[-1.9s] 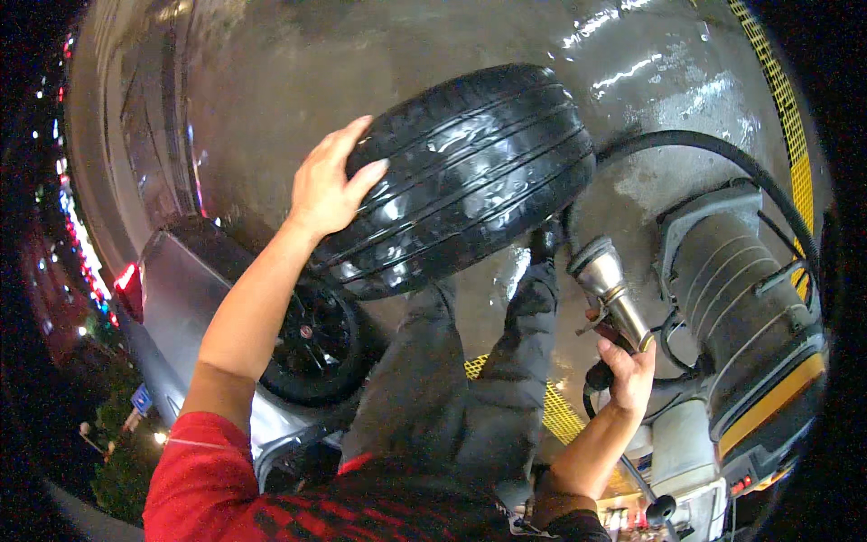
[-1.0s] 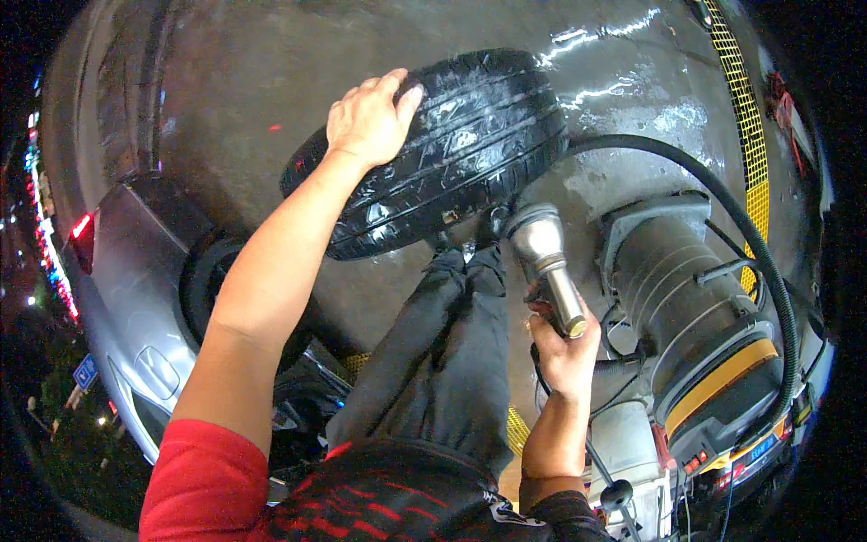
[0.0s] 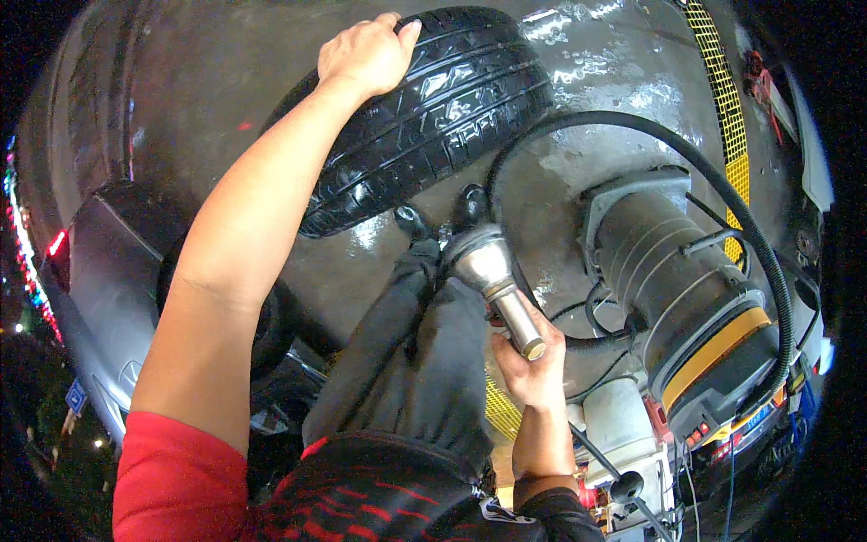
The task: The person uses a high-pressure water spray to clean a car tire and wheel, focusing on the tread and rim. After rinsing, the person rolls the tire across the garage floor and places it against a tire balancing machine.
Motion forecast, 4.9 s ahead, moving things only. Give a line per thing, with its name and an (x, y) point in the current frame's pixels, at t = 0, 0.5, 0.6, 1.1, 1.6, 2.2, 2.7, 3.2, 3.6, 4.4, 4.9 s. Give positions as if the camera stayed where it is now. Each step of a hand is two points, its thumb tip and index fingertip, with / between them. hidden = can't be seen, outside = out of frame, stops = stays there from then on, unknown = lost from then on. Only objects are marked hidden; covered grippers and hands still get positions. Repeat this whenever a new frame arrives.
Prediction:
black car tire on a rim: (417, 119) (427, 109) (428, 105) (416, 120) (404, 125) (393, 131) (389, 143) (377, 150) (388, 142) (380, 113) (364, 119)
metal water spray gun: (497, 289) (533, 273) (535, 271) (519, 263) (478, 279) (554, 236) (484, 255) (516, 245) (507, 249) (508, 253) (488, 238)
left hand: (415, 25)/(392, 18) (429, 9)/(405, 7) (414, 17)/(397, 3) (328, 92)/(319, 63) (329, 104)/(316, 74) (332, 107)/(319, 78) (325, 130)/(312, 102) (307, 153)/(294, 126) (303, 167)/(288, 143) (292, 118)/(274, 113) (289, 136)/(273, 142)
right hand: (503, 337)/(509, 293) (520, 322)/(528, 284) (523, 320)/(533, 280) (513, 315)/(522, 271) (488, 326)/(490, 281) (534, 293)/(545, 249) (486, 314)/(492, 262) (505, 302)/(511, 262) (503, 303)/(502, 266) (509, 305)/(507, 273) (500, 292)/(494, 248)

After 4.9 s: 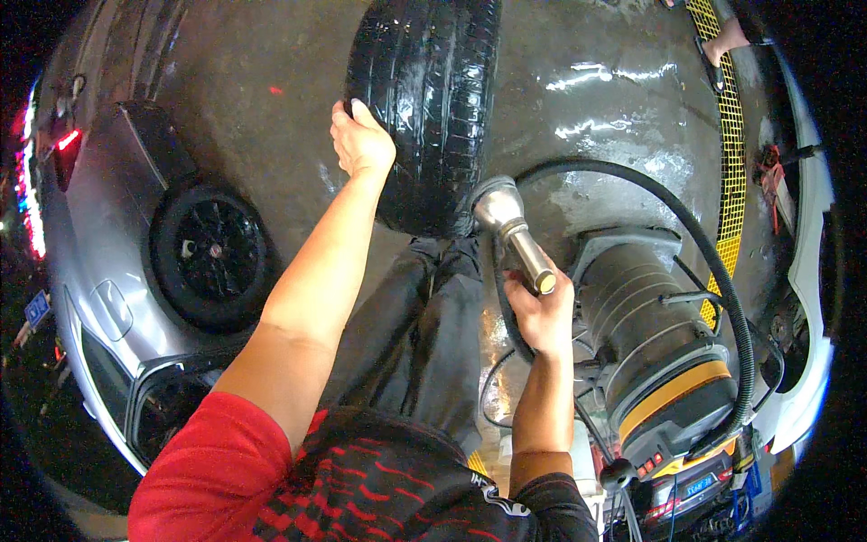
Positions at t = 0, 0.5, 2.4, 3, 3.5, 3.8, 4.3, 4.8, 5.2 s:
black car tire on a rim: (425, 108) (411, 98) hidden (432, 53) (429, 58) (424, 60) (416, 63) (382, 48) (364, 51)
metal water spray gun: (513, 233) (509, 214) (494, 178) (490, 180) (536, 163) (537, 164) (539, 162) (513, 133) (474, 85)
left hand: (358, 101)/(336, 102) (346, 74)/(316, 82) unknown
right hand: (514, 280)/(516, 242) (514, 264)/(514, 226) (491, 224)/(493, 193) (487, 229)/(496, 191) (520, 214)/(523, 182) (521, 215)/(525, 181) (524, 212)/(525, 182) (504, 185)/(505, 161) (476, 141)/(481, 98)

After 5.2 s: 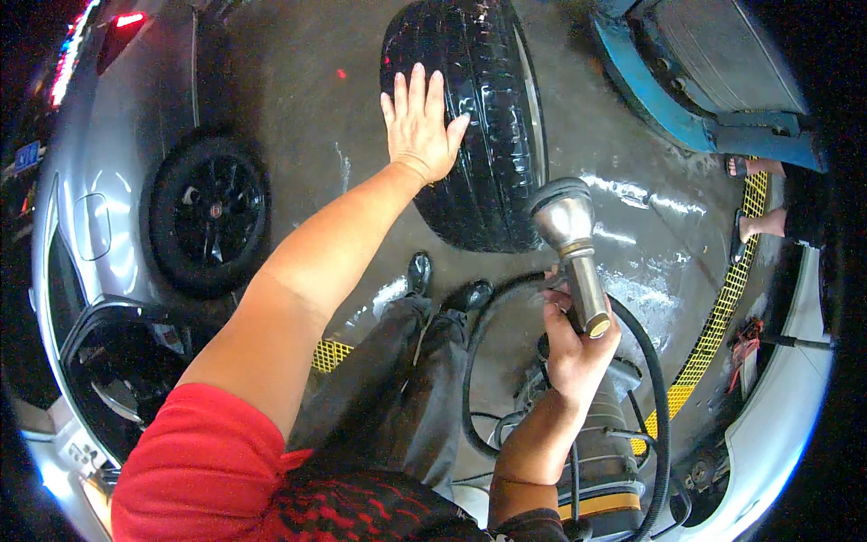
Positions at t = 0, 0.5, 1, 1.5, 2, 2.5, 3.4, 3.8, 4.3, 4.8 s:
black car tire on a rim: (479, 127) (456, 117) (466, 75) (471, 7) (487, 3) (493, 12) outside (477, 7) (480, 9) (484, 11)
metal water spray gun: (576, 253) (528, 243) (561, 166) (527, 94) (618, 59) (593, 81) (555, 64) (579, 79) (564, 53) (567, 77)
right hand: (553, 305)/(573, 265) (516, 292)/(532, 251) (549, 218)/(558, 185) (514, 138)/(533, 105) (605, 99)/(608, 75) (593, 117)/(591, 100) (562, 106)/(563, 77) (585, 126)/(577, 102) (569, 97)/(571, 80) (569, 122)/(573, 98)

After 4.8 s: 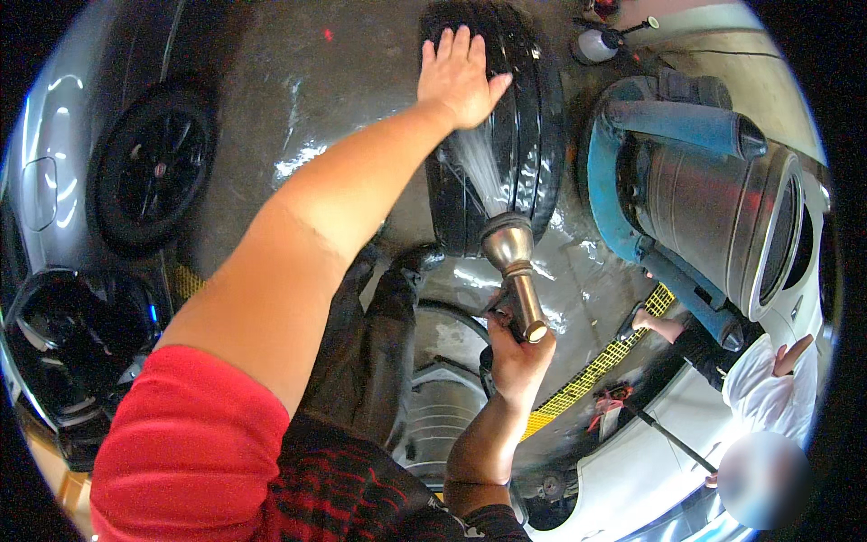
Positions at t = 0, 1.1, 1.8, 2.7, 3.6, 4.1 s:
black car tire on a rim: (493, 129) (502, 136) (508, 144) (486, 137) (502, 144) (502, 141)
metal water spray gun: (516, 272) (507, 298) (504, 295) (505, 294) (506, 279) (505, 270)
left hand: (505, 71)/(475, 31) (500, 86)/(473, 34) (511, 55)/(487, 13) (484, 42)/outside (488, 123)/(496, 29) (483, 135)/(494, 43)
right hand: (493, 318)/(509, 291) (484, 335)/(491, 317) (479, 332)/(490, 315) (480, 326)/(487, 311) (483, 314)/(495, 295) (485, 306)/(490, 296)

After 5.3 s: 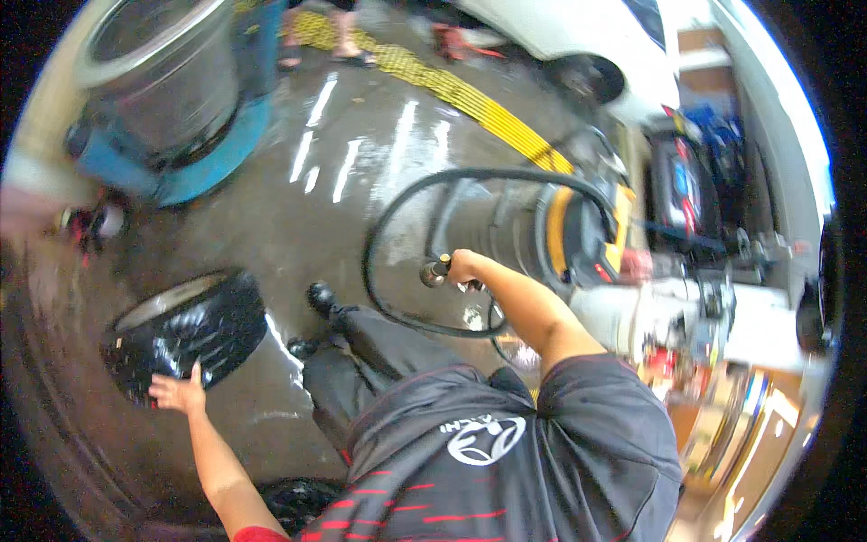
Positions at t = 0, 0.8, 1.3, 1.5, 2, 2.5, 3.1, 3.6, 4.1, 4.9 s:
black car tire on a rim: (184, 336) (187, 327) (173, 335) (182, 328) (175, 322) (169, 333) (183, 288) (226, 287) (378, 347) (530, 370)
metal water spray gun: (442, 271) (521, 352) (565, 284) (545, 269) stops
left hand: (201, 363)/(155, 373) (175, 343)/(132, 353) (183, 357)/(158, 392) (186, 360)/(185, 390) (178, 364)/(176, 382) (151, 382)/(143, 377) (132, 349)/(116, 318) (189, 317)/(176, 274) (363, 341)/(361, 302) (530, 361)/(536, 341)
right hand: (456, 282)/(464, 285) (572, 361)/(570, 353) (613, 293)/(618, 281) (521, 261)/(530, 250) (174, 286)/(185, 280) (179, 324)/(190, 330) (203, 321)/(191, 331) (244, 319)/(227, 315) (378, 373)/(374, 363) (519, 392)/(516, 381)

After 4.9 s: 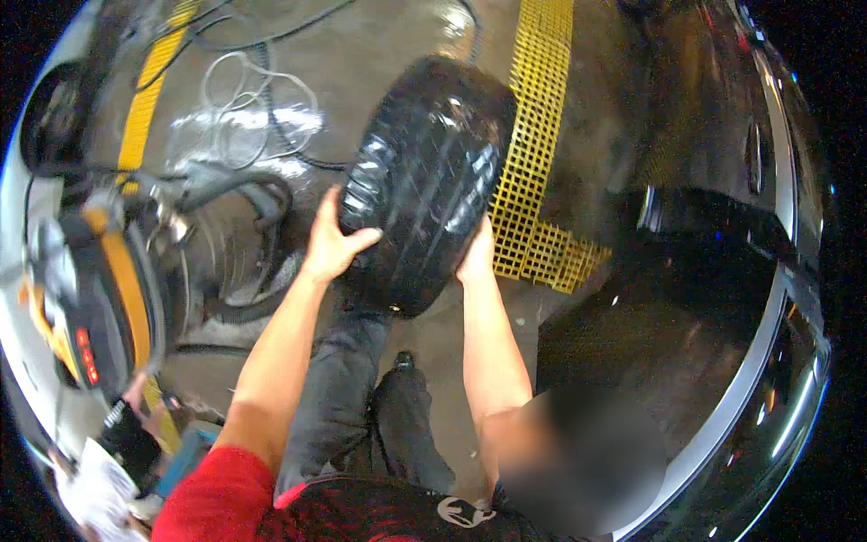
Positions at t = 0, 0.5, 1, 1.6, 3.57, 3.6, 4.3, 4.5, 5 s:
black car tire on a rim: (425, 183) (425, 100) (425, 82) (406, 124) (413, 102) (414, 102) (429, 83) (435, 73) (438, 87)
gray car door: (684, 346) (703, 333) (695, 242) hidden hidden hidden (651, 225) stops
left hand: (380, 232)/(342, 187) (395, 97)/(361, 82) (394, 99)/(343, 98) (401, 103)/(352, 109) (376, 127)/(335, 118) (377, 127)/(335, 118) (399, 109)/(350, 103) (407, 97)/(362, 96) (409, 109)/(365, 95)
right hand: (484, 207)/(459, 198) (591, 338)/(590, 347) (623, 289)/(623, 301) outside (461, 72)/(492, 103) (462, 73)/(493, 103) (476, 68)/(500, 93) (479, 62)/(504, 85) (485, 69)/(510, 98)

